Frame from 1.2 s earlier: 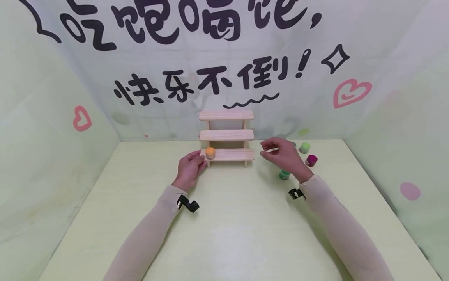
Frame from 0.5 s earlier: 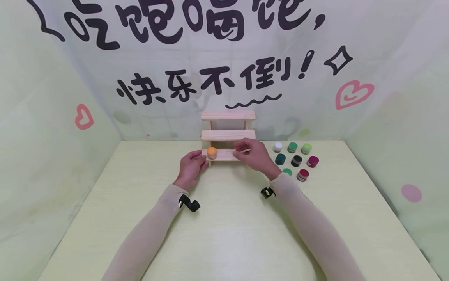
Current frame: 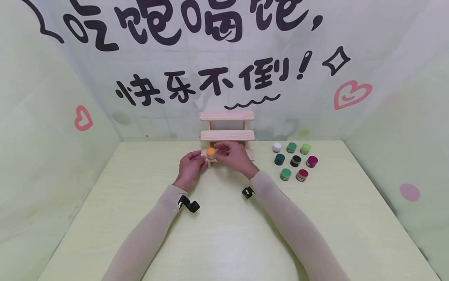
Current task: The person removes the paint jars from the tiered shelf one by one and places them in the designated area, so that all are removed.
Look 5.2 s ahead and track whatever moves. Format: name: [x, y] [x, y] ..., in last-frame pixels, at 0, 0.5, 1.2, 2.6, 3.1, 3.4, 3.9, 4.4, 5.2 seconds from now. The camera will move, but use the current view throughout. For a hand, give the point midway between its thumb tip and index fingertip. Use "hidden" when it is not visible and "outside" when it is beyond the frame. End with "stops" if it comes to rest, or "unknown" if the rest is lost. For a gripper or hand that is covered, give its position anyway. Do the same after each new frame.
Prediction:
orange-lidded paint jar: [211, 153] [212, 153] [221, 155] [261, 163] [280, 163] [293, 164] [310, 166] [321, 169] [320, 176]
right hand: [215, 152] [209, 152] [218, 155] [261, 162] [280, 163] [292, 164] [310, 165] [322, 167] [320, 176]

